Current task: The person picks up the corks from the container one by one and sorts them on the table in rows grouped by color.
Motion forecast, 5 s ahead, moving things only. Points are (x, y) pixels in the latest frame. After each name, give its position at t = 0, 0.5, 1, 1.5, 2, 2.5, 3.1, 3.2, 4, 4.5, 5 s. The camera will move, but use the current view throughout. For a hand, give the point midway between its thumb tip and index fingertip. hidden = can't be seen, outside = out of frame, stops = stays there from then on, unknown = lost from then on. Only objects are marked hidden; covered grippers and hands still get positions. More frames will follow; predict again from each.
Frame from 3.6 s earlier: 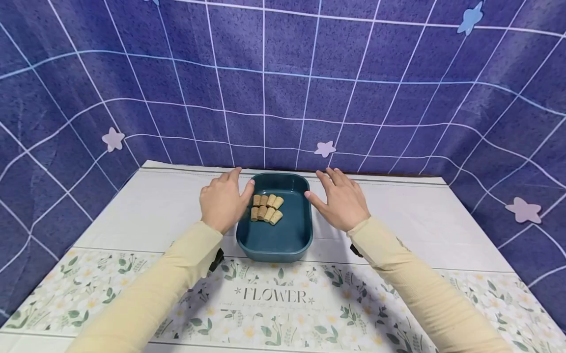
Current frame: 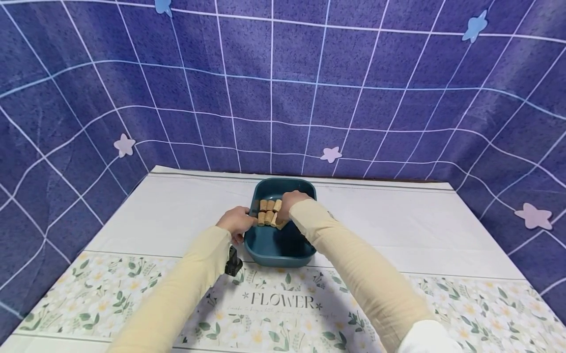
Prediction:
light beige cork: (280, 225) (280, 225) hidden hidden hidden hidden hidden (287, 207) (309, 199) (321, 196) (325, 199)
right hand: (275, 218) (274, 222) (273, 224) (274, 222) (276, 219) (278, 212) (282, 207) (285, 207) (304, 201) (316, 202) (323, 204)

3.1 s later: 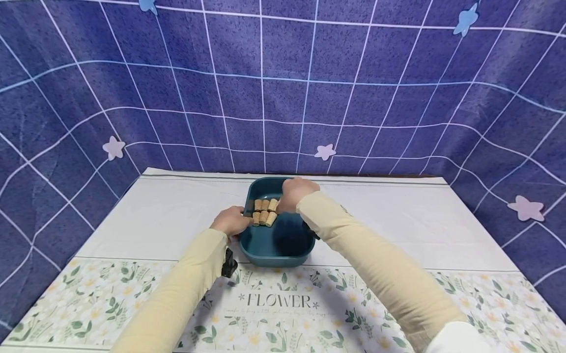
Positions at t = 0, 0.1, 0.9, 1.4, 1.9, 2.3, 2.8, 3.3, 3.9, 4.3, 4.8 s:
light beige cork: hidden (281, 207) (302, 198) (314, 195) (319, 197) (319, 201) (317, 206) (319, 211) stops
right hand: (276, 207) (279, 206) (298, 201) (310, 201) (318, 203) (315, 207) (314, 212) (317, 214) stops

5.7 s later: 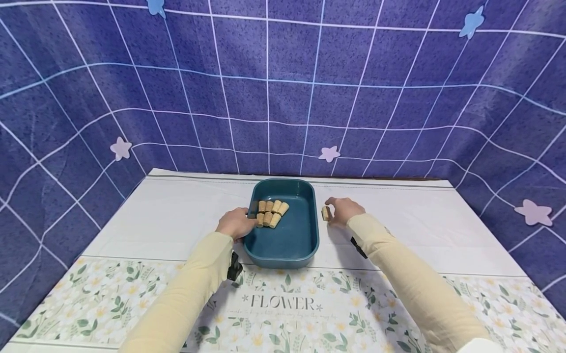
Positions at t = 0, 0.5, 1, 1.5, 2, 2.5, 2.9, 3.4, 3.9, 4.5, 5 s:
right hand: (323, 213) (328, 214) (326, 209) (321, 200) (312, 195) (299, 197) (287, 204) (279, 206) (273, 210) (270, 214) (269, 221)

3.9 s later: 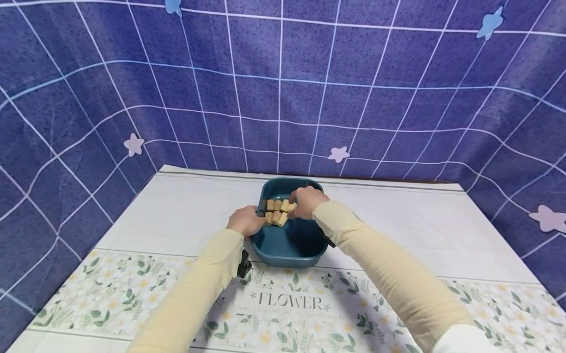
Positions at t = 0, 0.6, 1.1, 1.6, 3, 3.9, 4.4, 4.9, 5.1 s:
light beige cork: (282, 220) (282, 220) (282, 220) (282, 222) (283, 222) (288, 217) (293, 213) (295, 207) (298, 204)
right hand: (282, 209) (279, 212) (278, 219) (277, 218) (278, 221) (282, 216) (286, 212) (289, 209) (293, 208)

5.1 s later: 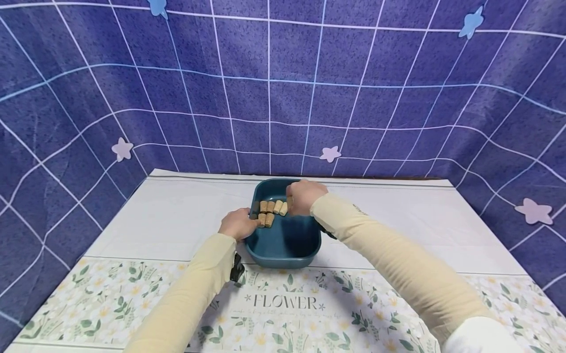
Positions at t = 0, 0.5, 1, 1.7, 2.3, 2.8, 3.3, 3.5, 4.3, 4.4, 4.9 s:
light beige cork: (290, 205) (298, 201) (314, 197) (333, 198) (343, 204) (347, 206) (343, 210) stops
right hand: (285, 209) (294, 206) (306, 200) (327, 206) (338, 212) (341, 213) (338, 216) stops

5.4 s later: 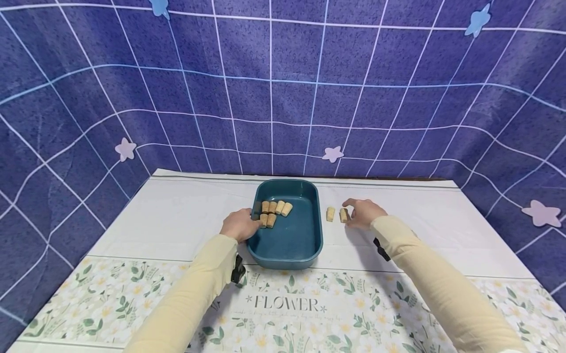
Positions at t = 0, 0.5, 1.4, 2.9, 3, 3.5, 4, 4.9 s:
right hand: (340, 216) (336, 208) (323, 203) (286, 202) (284, 202) (277, 205) (272, 208) (264, 218)

